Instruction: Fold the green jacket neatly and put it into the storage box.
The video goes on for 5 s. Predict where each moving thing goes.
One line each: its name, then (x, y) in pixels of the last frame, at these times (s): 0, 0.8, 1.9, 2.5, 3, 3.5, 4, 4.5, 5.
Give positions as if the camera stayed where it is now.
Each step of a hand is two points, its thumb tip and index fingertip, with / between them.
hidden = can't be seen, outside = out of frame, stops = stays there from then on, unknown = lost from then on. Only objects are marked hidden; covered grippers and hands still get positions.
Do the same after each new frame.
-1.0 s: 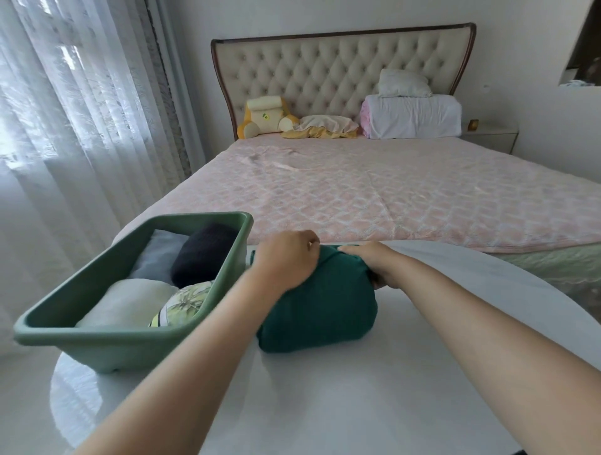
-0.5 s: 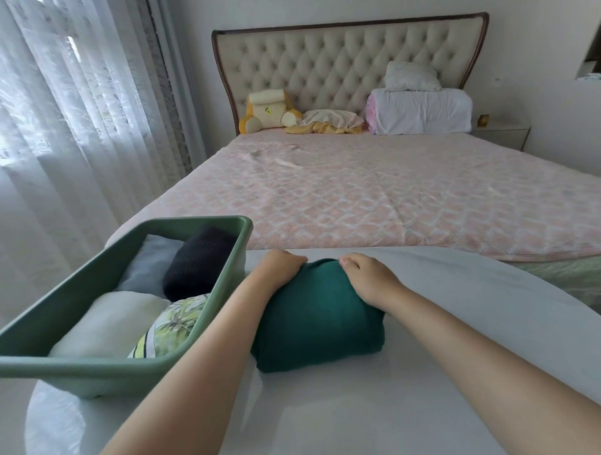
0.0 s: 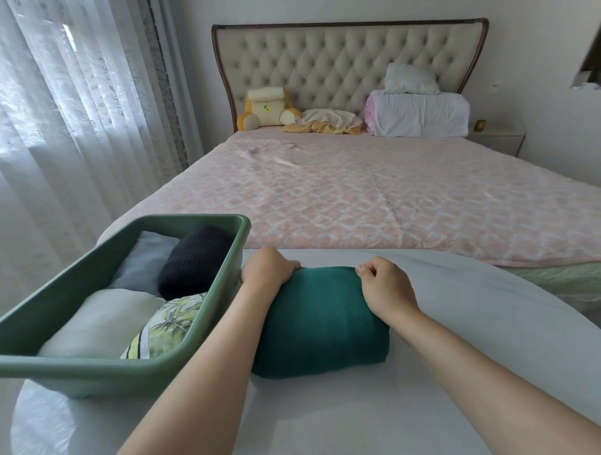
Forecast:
folded dark green jacket: (321, 322) (319, 331) (314, 321) (313, 302) (259, 208) (131, 248) (143, 265) (156, 279) (152, 275)
left hand: (293, 264)/(280, 274) (327, 267)/(326, 267) (287, 299)/(274, 278) (328, 298)/(289, 268) (254, 197)/(234, 168) (107, 248)/(109, 220) (129, 236)/(131, 213) (140, 231)/(147, 228) (132, 234)/(139, 219)
right hand: (362, 263)/(362, 276) (332, 288)/(326, 265) (339, 350)/(346, 297) (333, 334)/(335, 281) (274, 256)/(277, 199) (135, 294)/(128, 236) (143, 218)/(154, 195) (153, 236)/(186, 216) (140, 235)/(169, 204)

